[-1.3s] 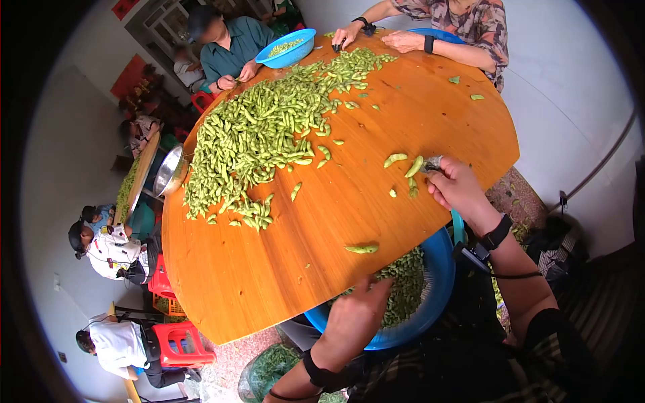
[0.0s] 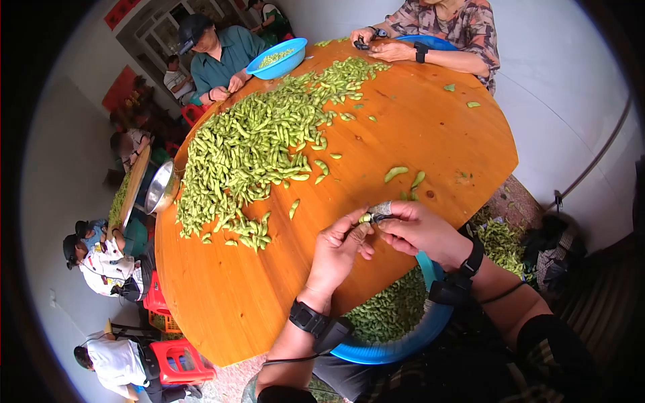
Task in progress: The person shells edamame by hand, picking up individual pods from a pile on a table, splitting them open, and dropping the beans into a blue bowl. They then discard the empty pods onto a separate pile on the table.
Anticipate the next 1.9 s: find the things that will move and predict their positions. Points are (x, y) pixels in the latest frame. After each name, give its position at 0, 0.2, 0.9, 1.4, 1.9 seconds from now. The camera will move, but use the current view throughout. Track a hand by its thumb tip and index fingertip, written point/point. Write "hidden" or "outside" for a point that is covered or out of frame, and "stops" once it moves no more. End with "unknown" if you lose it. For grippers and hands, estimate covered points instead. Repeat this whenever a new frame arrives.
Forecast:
green edamame pod: (367, 218) (363, 220) (352, 226) (359, 225) (358, 229)
left hand: (364, 227)/(366, 208) (357, 222)/(365, 205) (347, 225)/(355, 220) (356, 229)/(362, 215) (356, 228)/(362, 209)
right hand: (381, 227)/(373, 228) (384, 219)/(377, 226) (368, 235)/(358, 227) stops

